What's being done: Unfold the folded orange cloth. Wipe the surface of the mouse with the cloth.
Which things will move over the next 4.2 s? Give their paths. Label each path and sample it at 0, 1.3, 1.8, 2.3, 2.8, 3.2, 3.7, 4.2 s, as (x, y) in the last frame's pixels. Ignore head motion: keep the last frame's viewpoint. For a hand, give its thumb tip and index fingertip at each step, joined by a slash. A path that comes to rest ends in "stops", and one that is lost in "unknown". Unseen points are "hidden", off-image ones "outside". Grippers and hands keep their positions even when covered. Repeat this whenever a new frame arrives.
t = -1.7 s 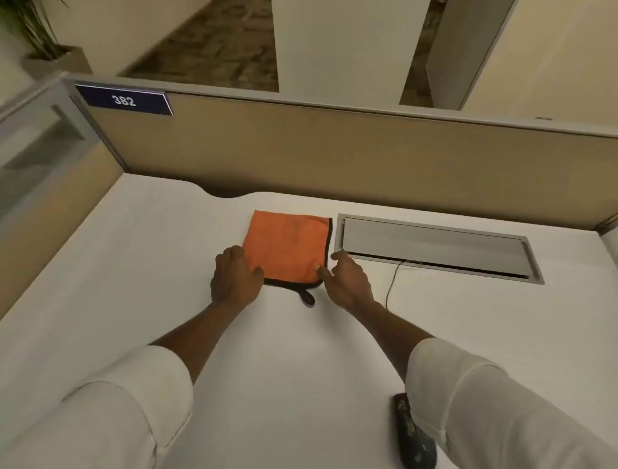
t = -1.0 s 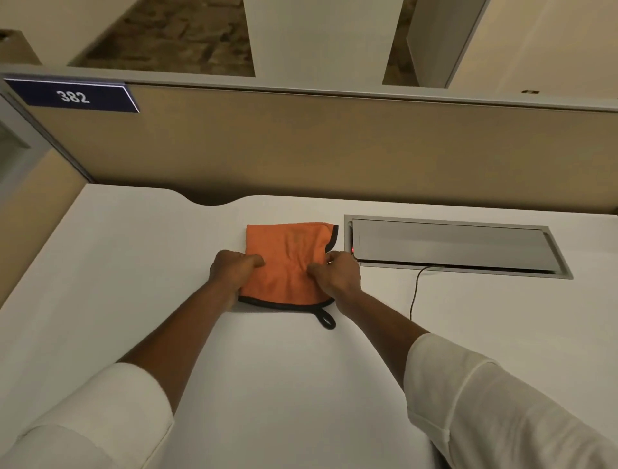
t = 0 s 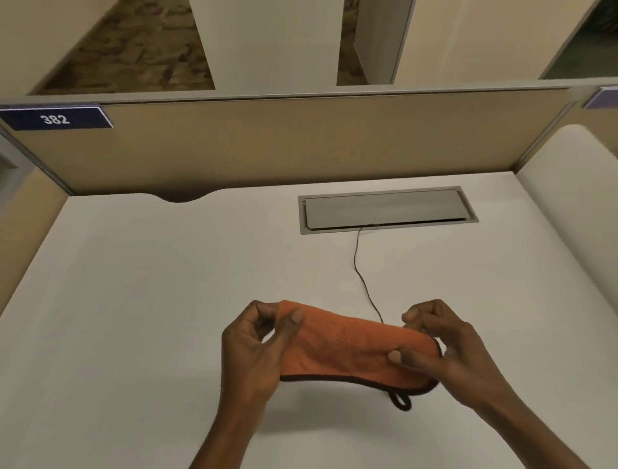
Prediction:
orange cloth with black trim: (352, 350) (523, 402) (484, 383) (438, 367) (430, 370) (424, 353) (418, 344) (429, 361)
left hand: (301, 314)/(293, 319) (502, 462)/(473, 456) (427, 411)/(394, 359) (417, 396)/(384, 333) (424, 393)/(392, 332) (426, 397)/(394, 330) (420, 394)/(392, 332) (420, 394)/(391, 330)
right hand: (390, 359)/(400, 343) (517, 398)/(537, 353) (476, 378)/(483, 334) (437, 358)/(427, 323) (427, 371)/(420, 340) (412, 347)/(405, 326) (407, 338)/(400, 326) (418, 366)/(412, 343)

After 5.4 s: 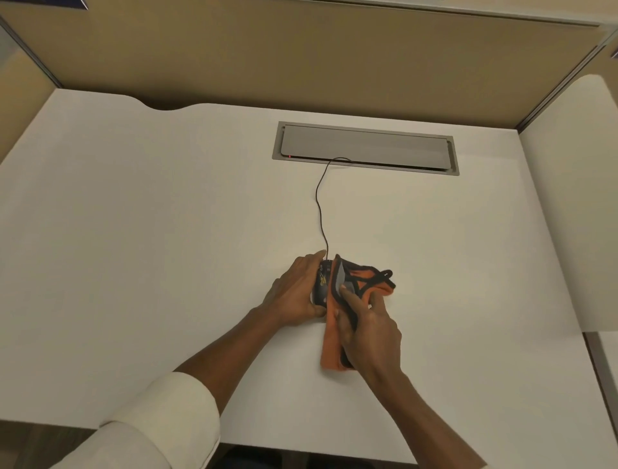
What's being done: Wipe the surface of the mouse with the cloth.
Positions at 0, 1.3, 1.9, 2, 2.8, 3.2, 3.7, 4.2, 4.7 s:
orange cloth with black trim: (347, 305) (347, 305) (350, 299) (347, 303) (346, 281) (349, 288) (346, 268) (346, 280) (347, 305)
right hand: (342, 309)/(345, 286) (338, 310)/(337, 291) (348, 300)/(346, 281) (343, 305)/(344, 286) (340, 279)/(336, 265) (346, 287)/(345, 267) (344, 264)/(337, 250) (340, 281)/(335, 264) (341, 312)/(346, 291)

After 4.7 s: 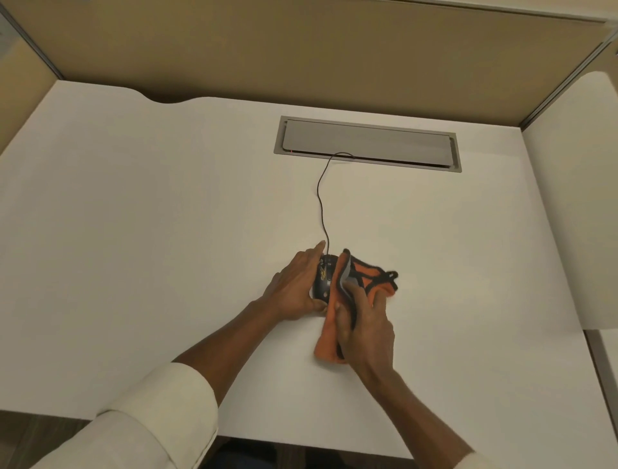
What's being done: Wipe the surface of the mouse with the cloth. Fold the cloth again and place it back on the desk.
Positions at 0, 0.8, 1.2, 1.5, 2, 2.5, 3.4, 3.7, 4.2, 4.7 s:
orange cloth with black trim: (348, 300) (356, 282) (351, 338) (374, 342) (388, 367) (366, 333) (295, 367) (296, 363) (291, 300) (299, 294)
black wired mouse: (325, 279) (326, 280) (329, 280) (331, 280) (344, 287) stops
left hand: (338, 308)/(323, 242) (335, 310)/(322, 241) (334, 311)/(322, 242) (333, 313)/(323, 243) (347, 344)/(362, 260) (342, 343)/(357, 309) (313, 340)/(296, 329) (316, 330)/(290, 324) (307, 278)/(298, 265) (317, 274)/(311, 250)
right hand: (342, 306)/(346, 285) (353, 281)/(353, 263) (345, 332)/(350, 312) (388, 334)/(391, 319) (393, 344)/(382, 327) (346, 321)/(336, 322) (320, 332)/(302, 319) (319, 331)/(306, 326) (336, 302)/(353, 257) (334, 302)/(337, 259)

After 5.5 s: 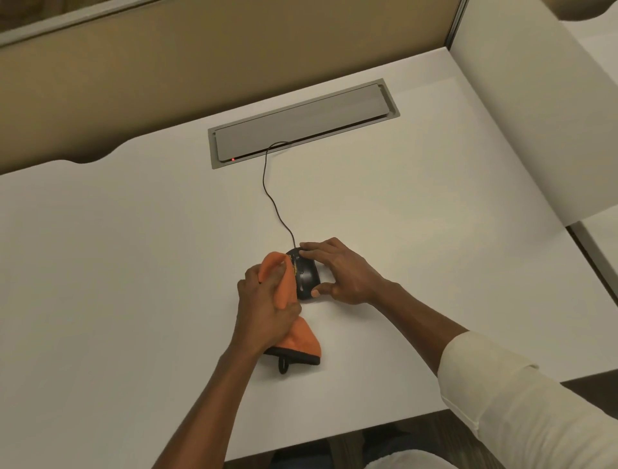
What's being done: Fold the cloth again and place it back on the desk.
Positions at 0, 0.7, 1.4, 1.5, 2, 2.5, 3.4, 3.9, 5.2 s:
orange cloth with black trim: (287, 309) (291, 308) (301, 320) (297, 316) (276, 288) (280, 295) (275, 291) (272, 294) (281, 305)
left hand: (293, 303)/(283, 259) (304, 303)/(289, 257) (312, 315)/(289, 270) (311, 306)/(289, 265) (291, 282)/(291, 247) (295, 285)/(289, 256) (287, 282)/(281, 245) (286, 289)/(283, 252) (276, 289)/(278, 258)

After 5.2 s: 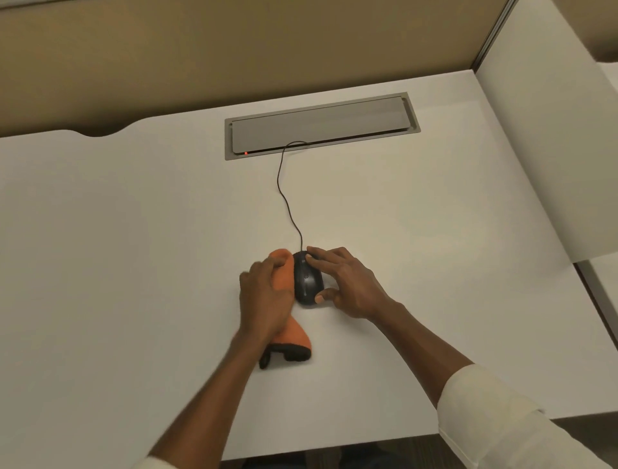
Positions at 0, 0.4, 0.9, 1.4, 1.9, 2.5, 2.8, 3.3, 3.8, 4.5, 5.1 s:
orange cloth with black trim: (283, 308) (295, 332) (281, 289) (290, 311) (284, 300) (299, 328) (282, 303) (291, 348) (280, 314) (294, 332) (276, 294)
left hand: (280, 290)/(285, 259) (291, 320)/(283, 282) (281, 278)/(281, 242) (296, 288)/(276, 265) (295, 277)/(259, 267) (293, 304)/(279, 287) (295, 286)/(288, 258) (312, 363)/(309, 322) (290, 298)/(283, 270) (286, 300)/(273, 286) (275, 263)/(274, 257)

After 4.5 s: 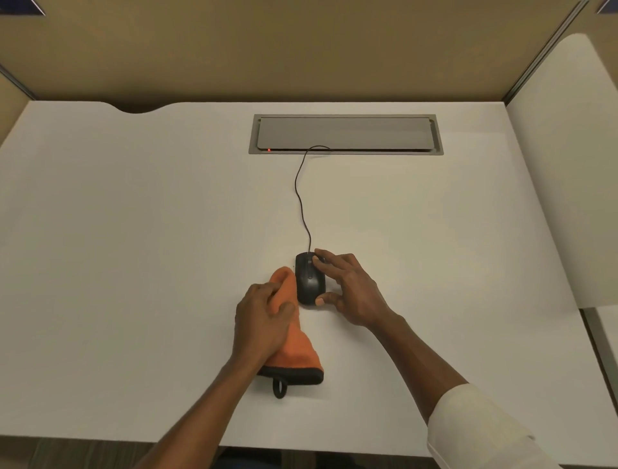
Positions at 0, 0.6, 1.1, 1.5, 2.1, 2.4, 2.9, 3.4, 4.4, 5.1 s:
orange cloth with black trim: (289, 331) (277, 290) (282, 316) (283, 297) (279, 305) (273, 288) (282, 348) (272, 299) (260, 349) (299, 328)
black wired mouse: (310, 278) (309, 279) (306, 278) (307, 277) (310, 278) (306, 277) (305, 275) (306, 276) (292, 270) (292, 270)
left hand: (286, 297)/(275, 282) (281, 260)/(280, 254) (276, 281)/(275, 275) (283, 262)/(278, 258) (302, 279)/(294, 252) (285, 259)/(284, 240) (297, 347)/(292, 303) (285, 268)/(281, 244) (271, 297)/(268, 288) (304, 311)/(285, 291)
right hand: (314, 297)/(316, 255) (313, 298)/(314, 254) (310, 296)/(313, 254) (309, 296)/(313, 255) (308, 295)/(308, 253) (308, 295)/(310, 254) (309, 295)/(310, 253) (310, 294)/(311, 254) (279, 291)/(268, 289) (324, 309)/(343, 291)

